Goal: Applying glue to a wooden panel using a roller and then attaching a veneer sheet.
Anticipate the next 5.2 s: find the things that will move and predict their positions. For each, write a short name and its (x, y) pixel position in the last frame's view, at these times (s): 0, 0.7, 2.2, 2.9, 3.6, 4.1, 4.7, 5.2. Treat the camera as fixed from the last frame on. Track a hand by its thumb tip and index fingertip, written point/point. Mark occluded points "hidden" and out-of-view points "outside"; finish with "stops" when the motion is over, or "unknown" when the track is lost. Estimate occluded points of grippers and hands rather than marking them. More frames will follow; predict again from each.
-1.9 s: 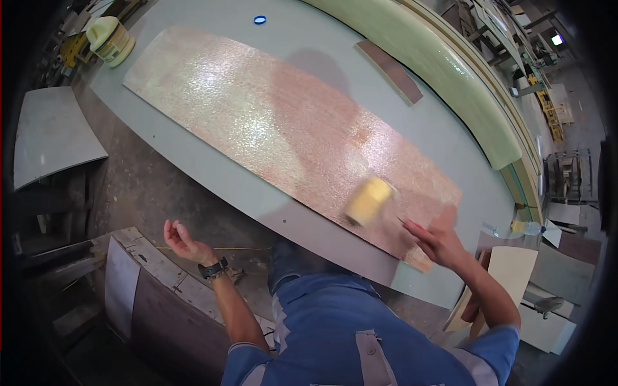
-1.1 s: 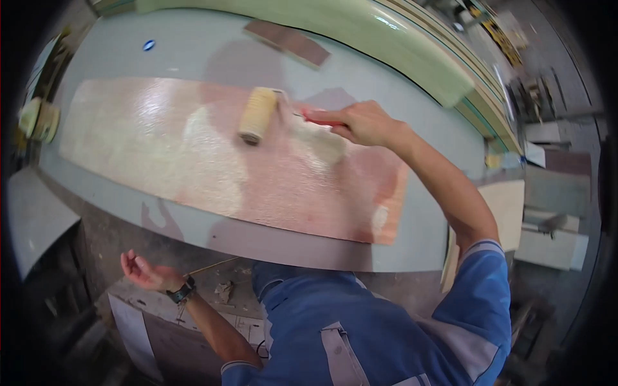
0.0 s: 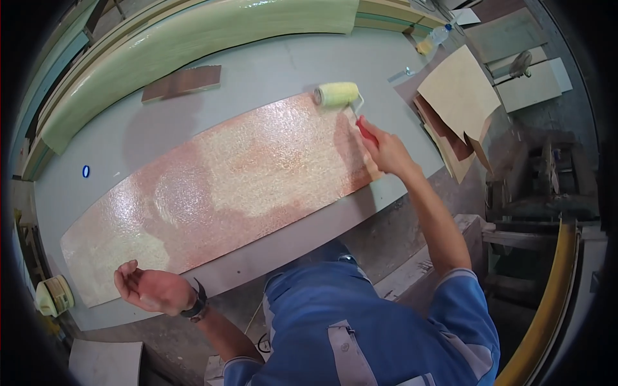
yellow paint roller with red handle: (337, 95) (366, 163) (359, 129) (283, 138) (304, 101) (162, 162) (321, 132) (118, 237)
left hand: (142, 300)/(117, 272) (147, 292)/(123, 251) (266, 347)/(227, 328) (263, 337)/(216, 323) (239, 325)/(219, 335) (254, 330)/(229, 345) (232, 342)/(217, 348) (232, 352)/(216, 360)
right hand: (367, 137)/(364, 122) (405, 219)/(401, 194) (408, 107)/(390, 108) (347, 100)/(326, 102) (361, 80)/(338, 78) (215, 131)/(193, 135) (375, 109)/(351, 110) (151, 202)/(137, 208)

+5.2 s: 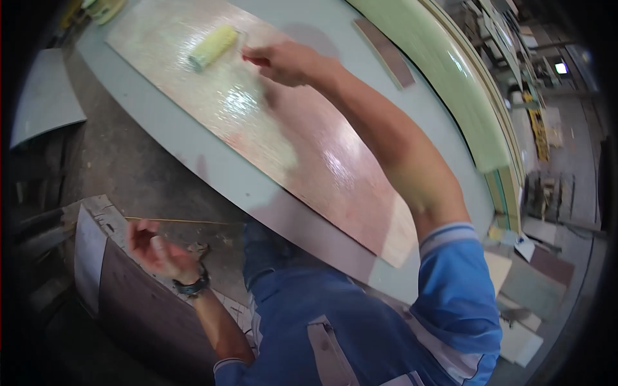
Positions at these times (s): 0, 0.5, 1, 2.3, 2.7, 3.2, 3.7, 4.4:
yellow paint roller with red handle: (213, 47) (397, 229) (345, 174) (385, 252) (236, 115) (103, 34) (254, 132) (137, 17)
left hand: (156, 237)/(132, 223) (168, 223)/(153, 209) (160, 226)/(145, 211) (143, 209)/(131, 198) (118, 188)/(106, 181) (75, 155)/(70, 152) (87, 120)/(80, 117) (83, 144)/(77, 140)
right hand: (270, 71)/(254, 58) (431, 262)/(427, 246) (398, 222)/(388, 202) (421, 283)/(415, 268) (298, 164)/(282, 140) (131, 38)/(124, 34) (297, 173)/(279, 145) (166, 19)/(162, 13)

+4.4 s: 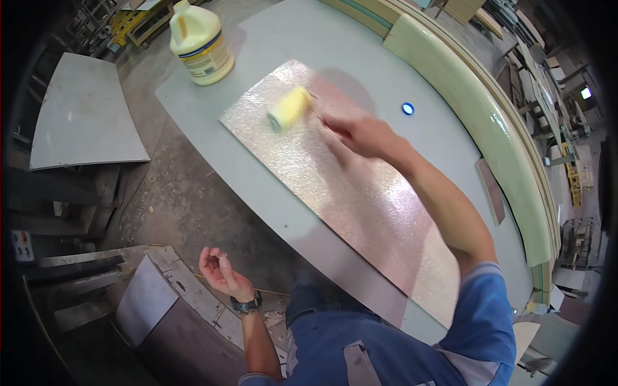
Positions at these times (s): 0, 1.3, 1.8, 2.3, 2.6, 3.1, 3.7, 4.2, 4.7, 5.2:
yellow paint roller with red handle: (290, 108) (394, 150) (462, 268) (271, 112) (373, 217) (452, 308) (459, 314) (463, 306) (457, 269) (478, 318)
left hand: (222, 258)/(207, 248) (224, 261)/(214, 251) (269, 292)/(253, 282) (242, 319)/(227, 312) (266, 316)/(251, 309) (341, 343)/(331, 334) (367, 348)/(355, 340) (355, 349)/(342, 343) (388, 341)/(376, 333) (358, 342)/(346, 335)
right hand: (340, 136)/(328, 119) (445, 186)/(431, 167) (486, 299)/(484, 286) (320, 135)/(303, 120) (422, 255)/(409, 238) (470, 331)/(469, 323) (476, 334)/(475, 324) (480, 329)/(478, 318) (470, 289)/(466, 276) (492, 336)/(492, 328)

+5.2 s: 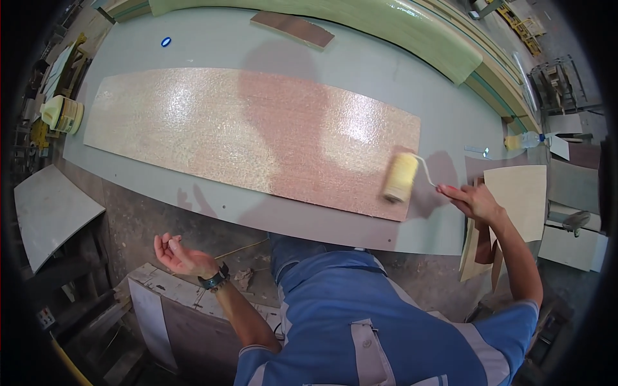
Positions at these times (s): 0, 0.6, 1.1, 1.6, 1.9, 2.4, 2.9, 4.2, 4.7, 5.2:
yellow paint roller with red handle: (400, 177) (344, 103) (403, 200) (260, 165) (357, 205) (174, 145) (177, 152) (401, 217) (356, 187) (246, 165)
left hand: (170, 243)/(156, 238) (168, 264)/(156, 259) (184, 244)/(168, 239) (177, 266)/(159, 262) (177, 256)/(162, 252) (167, 252)/(154, 247) (117, 206)/(112, 200) (139, 181)/(135, 171) (153, 198)/(144, 187) (167, 189)/(154, 172)
right hand: (450, 196)/(436, 183) (408, 114)/(388, 101) (450, 243)/(437, 221) (329, 187)/(306, 172) (412, 241)/(397, 222) (231, 162)/(210, 151) (231, 196)/(211, 168) (451, 252)/(442, 234) (423, 217)/(409, 200) (309, 190)/(288, 172)

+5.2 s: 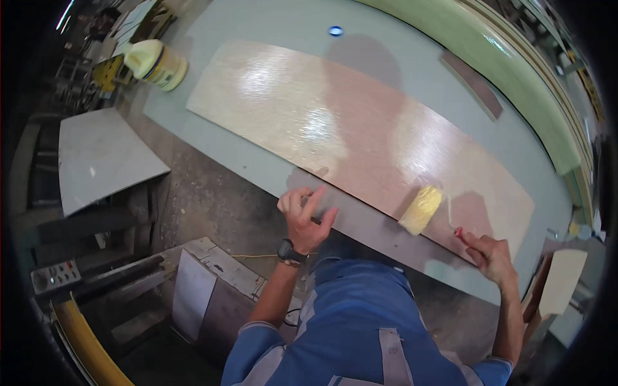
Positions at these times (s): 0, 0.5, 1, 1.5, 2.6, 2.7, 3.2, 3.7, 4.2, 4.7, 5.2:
yellow paint roller with red handle: (421, 209) (201, 105) (207, 107) (215, 92) (468, 185) (490, 217) (539, 255) (582, 250) (161, 183) (128, 231) (94, 211)
left hand: (332, 210)/(323, 188) (253, 220)/(236, 210) (237, 229)/(225, 222) (242, 236)/(229, 229) (318, 216)/(304, 201) (343, 211)/(331, 196) (468, 183)/(475, 163) (422, 233)/(418, 214) (185, 291)/(172, 287) (175, 292)/(170, 292) (126, 247)/(126, 239)
right hand: (471, 250)/(465, 233) (246, 110)/(233, 107) (247, 121)/(239, 111) (250, 97)/(245, 88) (500, 217)/(491, 202) (510, 257)/(507, 241) (506, 295)/(510, 288) (531, 292)/(532, 272) (226, 243)/(219, 218) (153, 251)/(148, 243) (110, 237)/(111, 227)

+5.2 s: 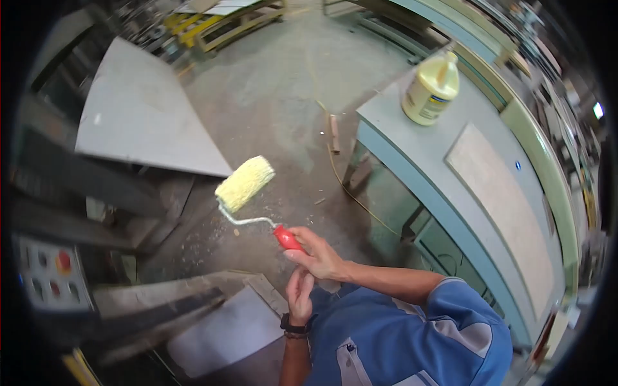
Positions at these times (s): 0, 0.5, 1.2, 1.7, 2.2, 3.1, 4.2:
yellow paint roller with red handle: (244, 183) (266, 178) (397, 251) (432, 241) (418, 244) hidden hidden
left hand: (309, 279)/(307, 263) (317, 272)/(316, 254) (324, 269)/(327, 256) (337, 255)/(339, 245) (341, 242)/(346, 233) (525, 288)/(533, 279) (527, 152)/(515, 160)
right hand: (290, 253)/(288, 234) (298, 240)/(305, 224) (386, 288)/(392, 284) (411, 257)/(415, 257) (396, 255)/(398, 261) (462, 377)/(463, 378) (561, 251)/(556, 245)

